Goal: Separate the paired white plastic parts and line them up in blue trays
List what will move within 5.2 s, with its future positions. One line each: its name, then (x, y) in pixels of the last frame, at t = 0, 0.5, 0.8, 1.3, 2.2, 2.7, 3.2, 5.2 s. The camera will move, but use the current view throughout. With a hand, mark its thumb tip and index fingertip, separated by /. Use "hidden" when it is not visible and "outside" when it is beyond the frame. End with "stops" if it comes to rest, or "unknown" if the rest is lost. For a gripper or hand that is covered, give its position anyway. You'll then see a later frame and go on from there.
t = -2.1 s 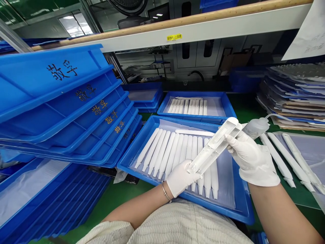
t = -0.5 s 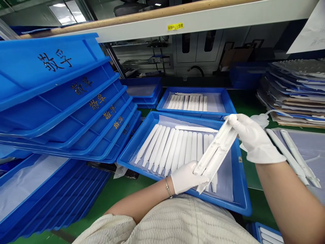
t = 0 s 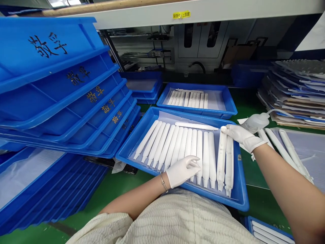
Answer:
pair of long white plastic parts: (225, 160) (225, 167) (224, 170) stops
pair of long white plastic parts: (209, 159) (209, 159) (209, 159) (210, 159) (205, 145) (211, 161) (208, 145) (219, 148)
left hand: (200, 170)/(199, 161) (198, 166)/(197, 159) (197, 165)/(198, 160) (197, 165)/(197, 160) (214, 187)/(220, 180) (208, 207)/(215, 202) (205, 195)/(218, 193) (202, 187)/(191, 188)

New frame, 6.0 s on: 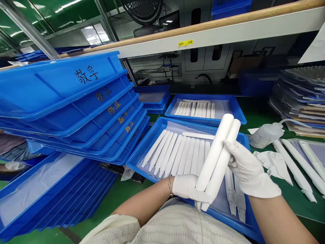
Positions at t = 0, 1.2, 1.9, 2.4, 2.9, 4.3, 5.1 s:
pair of long white plastic parts: (218, 159) (219, 148) (220, 153) (229, 153) (229, 148) (219, 162) (211, 151)
left hand: (213, 206)/(208, 201) (213, 171)/(210, 170) (218, 185)/(216, 177) (216, 194)/(216, 187) (208, 173)/(202, 169) (207, 201)/(204, 193) (193, 165)/(185, 163)
right hand: (224, 141)/(225, 147) (224, 138)/(223, 141) (223, 141)/(222, 145) (229, 147)/(223, 147) (226, 142)/(223, 140) (240, 126)/(233, 136) (223, 147)/(222, 149)

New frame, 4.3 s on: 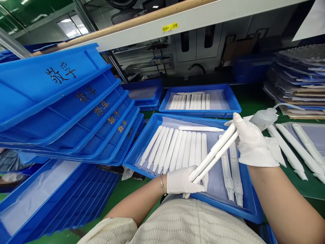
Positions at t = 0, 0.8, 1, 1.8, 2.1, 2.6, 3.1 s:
pair of long white plastic parts: (214, 154) (206, 144) (205, 143) (215, 159) (214, 161) (213, 162) (215, 178)
pair of long white plastic parts: (202, 155) (202, 155) (202, 155) (202, 155) (202, 155) (202, 155) (195, 150)
left hand: (206, 192)/(202, 184) (190, 158)/(183, 157) (191, 159)/(183, 158) (217, 189)/(212, 166) (213, 183)/(210, 174) (216, 188)/(214, 176) (213, 167)/(214, 162)
right hand: (234, 116)/(228, 126) (217, 138)/(216, 141) (222, 132)/(220, 123) (212, 127)/(215, 131) (212, 133)/(214, 133) (215, 134)/(215, 133) (199, 134)/(201, 134)

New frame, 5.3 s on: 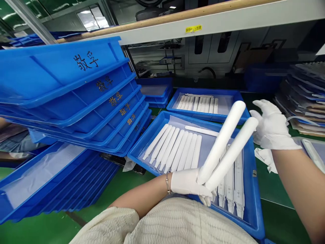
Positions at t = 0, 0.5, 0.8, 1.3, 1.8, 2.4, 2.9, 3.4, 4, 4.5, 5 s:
pair of long white plastic parts: (227, 147) (219, 150) (220, 152) (223, 154) (226, 154) (229, 151) (225, 146) (223, 148) (223, 150) (224, 149) (233, 155)
left hand: (217, 202)/(215, 194) (211, 200)/(210, 191) (200, 206)/(205, 190) (209, 202)/(212, 203) (211, 200)/(212, 202) (213, 194)/(212, 173) (211, 168)/(208, 159) (220, 171)/(220, 166) (224, 188)/(218, 174) (221, 188)/(218, 175) (220, 195)/(216, 181)
right hand: (253, 112)/(252, 104) (224, 139)/(231, 148) (256, 110)/(249, 116) (225, 138)/(222, 140) (226, 138)/(222, 138) unknown

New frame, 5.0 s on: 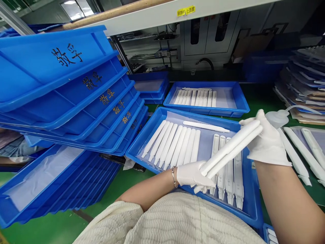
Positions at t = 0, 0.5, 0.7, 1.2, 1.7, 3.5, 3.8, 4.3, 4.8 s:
pair of long white plastic parts: (231, 149) (222, 146) (217, 138) (219, 145) (218, 143) (222, 141) (223, 144) (223, 146) (206, 155)
left hand: (218, 189)/(215, 176) (222, 176)/(221, 169) (215, 166)/(211, 156) (224, 191)/(223, 166) (223, 183)/(221, 151) (202, 166)/(196, 161) (203, 170)/(196, 164) (204, 170)/(196, 165) (202, 176)/(198, 162)

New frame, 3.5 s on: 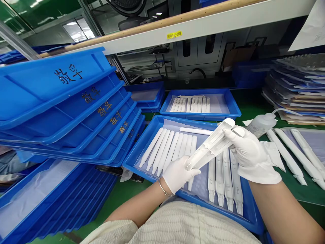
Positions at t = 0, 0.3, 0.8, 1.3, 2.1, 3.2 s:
pair of long white plastic parts: (210, 146) (211, 149) (211, 151) (201, 160) (200, 167) (200, 167)
pair of long white plastic parts: (190, 152) (190, 152) (190, 152) (190, 152) (189, 159) (196, 159)
left hand: (199, 171)/(194, 167) (201, 175)/(194, 170) (202, 175)/(195, 172) (201, 182)/(196, 168) (188, 197)/(182, 193) (197, 193)/(196, 193)
right hand: (223, 129)/(223, 134) (223, 129)/(223, 135) (228, 121)/(225, 131) (202, 128)/(207, 134) (203, 134)/(205, 134) (194, 130)/(199, 132)

